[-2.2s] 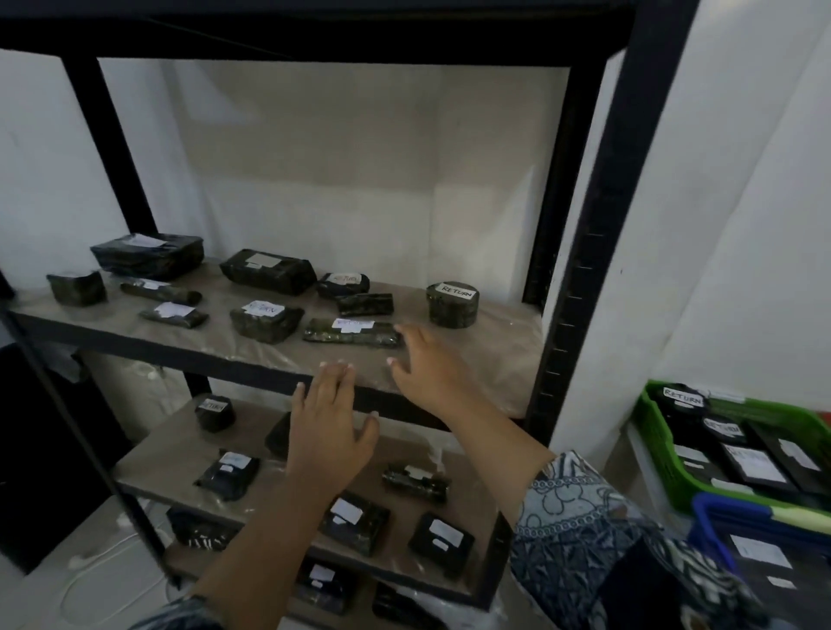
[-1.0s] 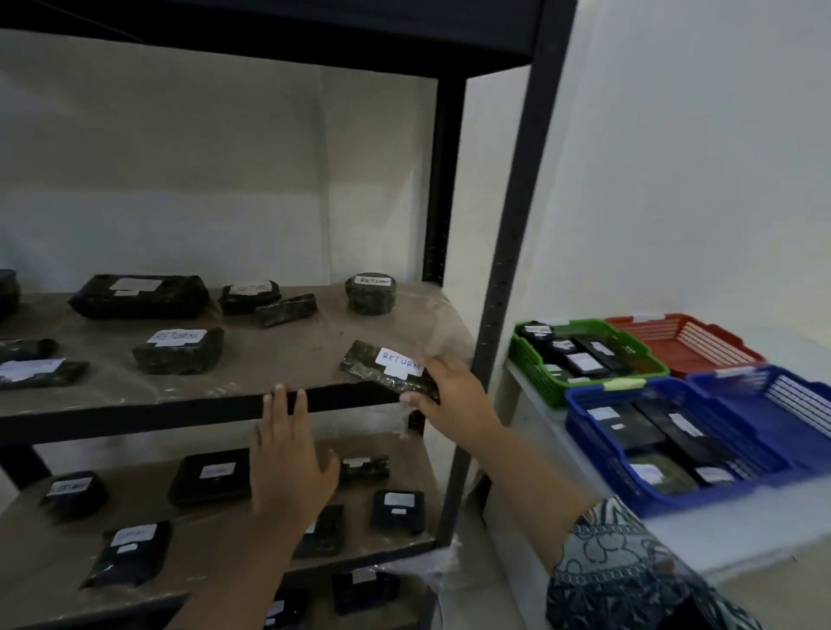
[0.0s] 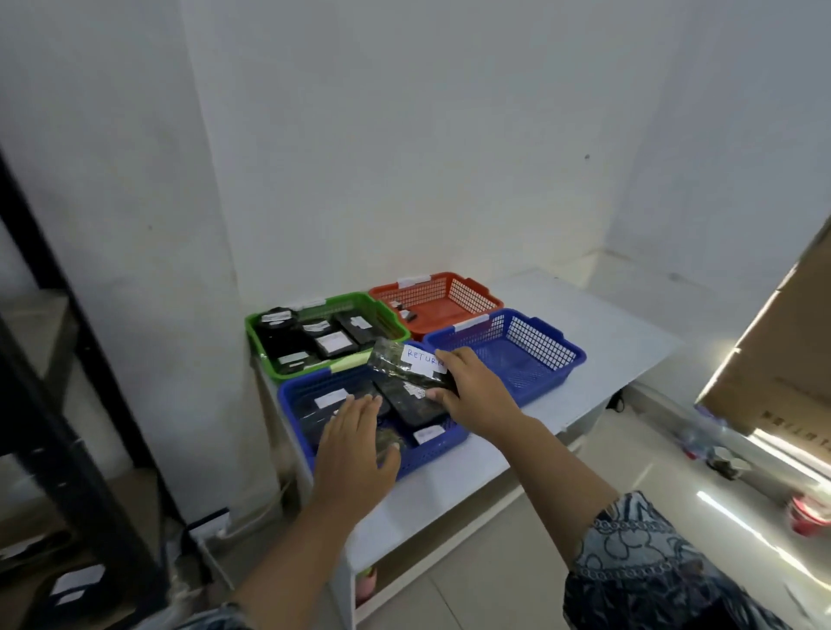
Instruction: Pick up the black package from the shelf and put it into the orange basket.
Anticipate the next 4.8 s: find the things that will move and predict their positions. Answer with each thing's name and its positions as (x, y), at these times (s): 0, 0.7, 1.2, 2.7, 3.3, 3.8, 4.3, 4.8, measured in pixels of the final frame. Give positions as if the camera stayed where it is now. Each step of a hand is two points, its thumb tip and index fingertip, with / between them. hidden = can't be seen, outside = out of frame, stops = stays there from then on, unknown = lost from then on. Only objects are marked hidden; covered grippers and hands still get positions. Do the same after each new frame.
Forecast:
long flat black package: (413, 365) (448, 288) (433, 290) (422, 301) (423, 301) (434, 298) (413, 307) (418, 304)
left hand: (391, 441)/(375, 397) (429, 336)/(414, 315) (422, 317)/(398, 304) (423, 320)/(397, 308) stops
right hand: (426, 386)/(437, 345) (459, 300)/(461, 279) (442, 297)/(437, 282) (431, 307)/(426, 294) (428, 309)/(420, 297) (411, 318)/(403, 308) (419, 308)/(410, 305) (428, 302)/(421, 295)

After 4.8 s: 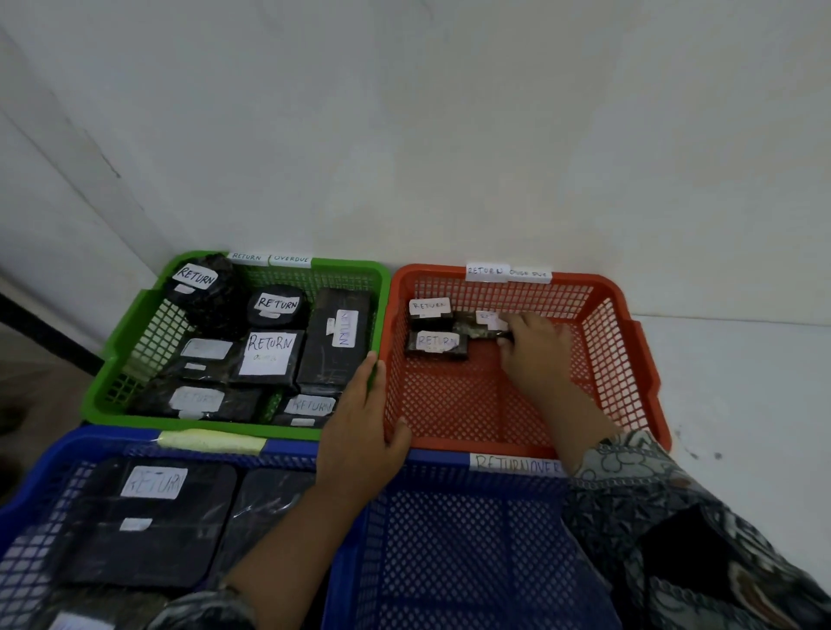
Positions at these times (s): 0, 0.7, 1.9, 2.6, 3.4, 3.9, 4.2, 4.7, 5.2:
small slim black package: hidden hidden outside outside outside outside outside outside (406, 480)
left hand: (406, 418)/(380, 360) (155, 598)/(146, 490) outside outside outside outside outside outside (305, 501)/(322, 428)
right hand: (502, 337)/(505, 312) (303, 444)/(325, 380) outside outside outside outside outside outside (409, 500)/(464, 445)

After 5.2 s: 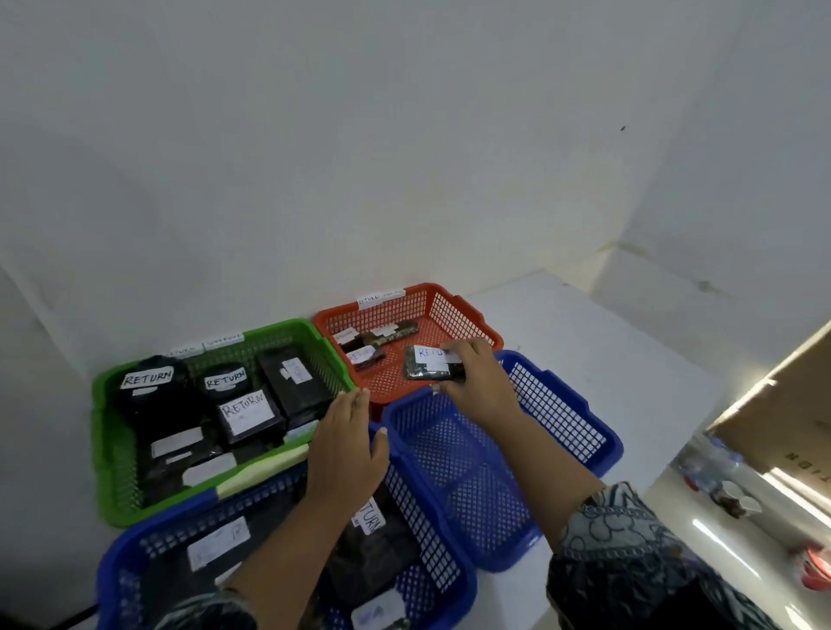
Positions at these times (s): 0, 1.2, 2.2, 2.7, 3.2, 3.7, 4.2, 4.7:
small slim black package: (434, 364) (396, 340) stops
left hand: (382, 424)/(364, 387) (378, 383)/(342, 367) (371, 423)/(334, 389) outside unknown
right hand: (434, 384)/(444, 343) (403, 351)/(396, 328) (394, 359)/(387, 321) outside/(53, 577) unknown

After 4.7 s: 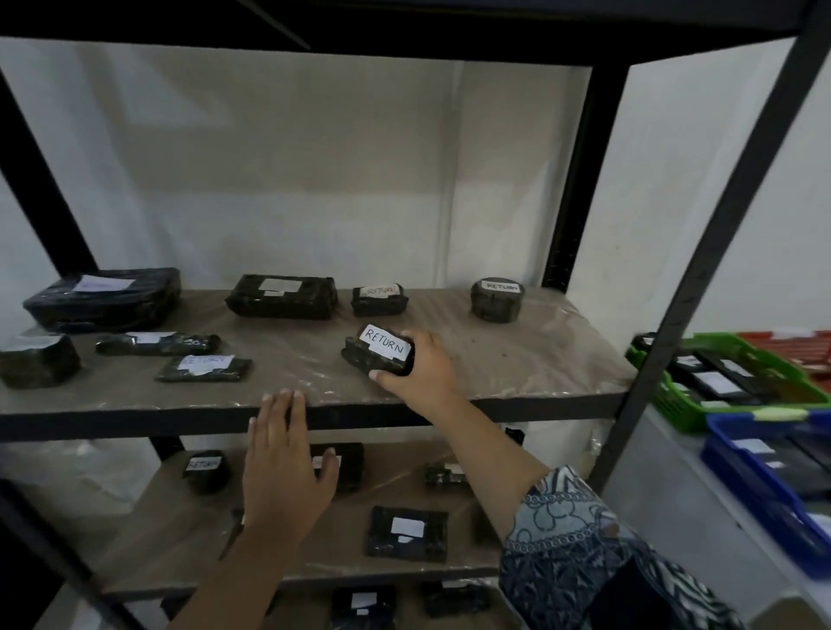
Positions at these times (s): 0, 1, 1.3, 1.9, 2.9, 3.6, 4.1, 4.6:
chunky black box package: (379, 351) outside outside outside outside outside outside outside
left hand: (332, 453)/(298, 395) outside/(799, 495) outside outside outside/(800, 374) outside/(802, 372) outside/(811, 371) outside
right hand: (372, 370)/(399, 332) outside outside outside outside outside outside outside

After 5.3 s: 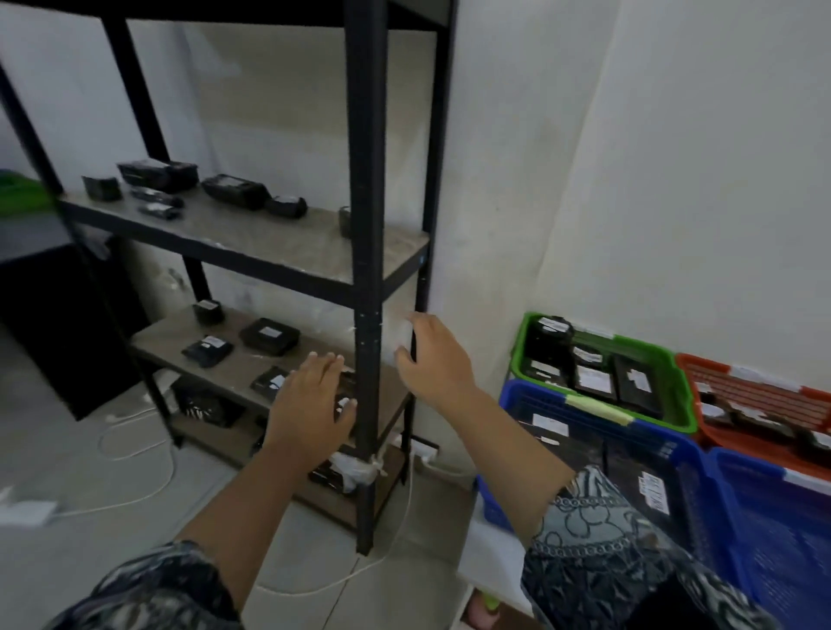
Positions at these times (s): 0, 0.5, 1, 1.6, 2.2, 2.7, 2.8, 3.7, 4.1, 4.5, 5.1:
small rounded black package: (286, 205) (286, 205) (286, 205) (279, 203) (275, 202) (266, 219) (270, 228) (513, 454) (714, 472) (814, 441) outside
left hand: (353, 397)/(337, 355) (279, 295)/(269, 264) (239, 237)/(236, 214) (229, 232)/(241, 232) (227, 234)/(239, 233) (227, 237)/(242, 239) (233, 251)/(248, 245) (411, 451)/(445, 406) (602, 463)/(623, 421) (696, 440)/(710, 405) (713, 414)/(700, 382)
right hand: (395, 341)/(406, 309) (290, 259)/(300, 232) (269, 226)/(283, 207) (278, 215)/(296, 197) (279, 220)/(293, 197) (274, 239)/(293, 212) (277, 250)/(297, 221) (514, 487)/(574, 453) (705, 506)/(772, 486) (799, 466)/outside (819, 437)/outside

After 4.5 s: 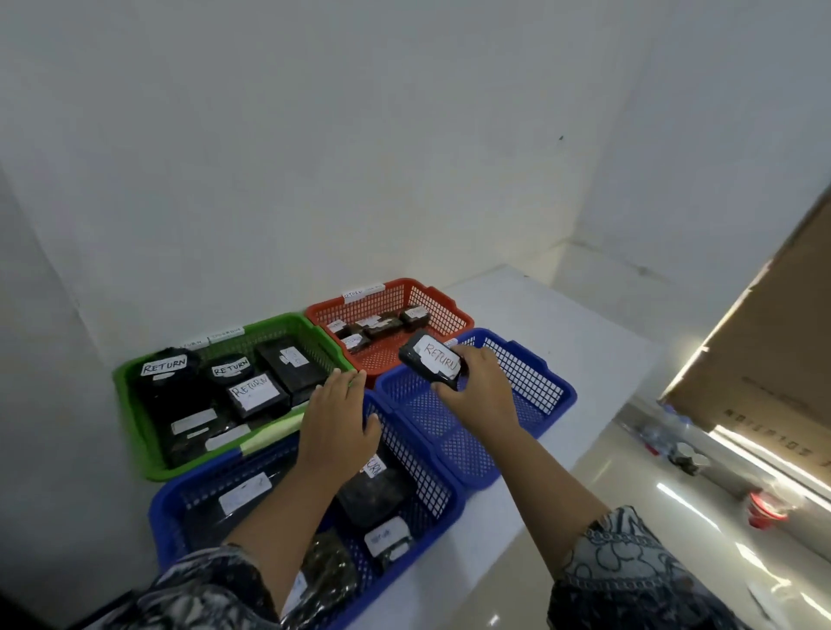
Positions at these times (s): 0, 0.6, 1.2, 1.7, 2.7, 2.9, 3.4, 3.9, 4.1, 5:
small rounded black package: (434, 360) (418, 301) (399, 334) (401, 338) (394, 340) (395, 325) (405, 304) stops
left hand: (372, 410)/(361, 368) (360, 352)/(337, 331) (360, 361)/(335, 335) stops
right hand: (435, 380)/(452, 346) (415, 321)/(425, 305) (402, 357)/(405, 337) (403, 311)/(407, 300) (390, 356)/(385, 332) (390, 337)/(390, 322) (404, 309)/(408, 301) (406, 321)/(410, 305) (405, 318)/(409, 301) (430, 330)/(417, 316)

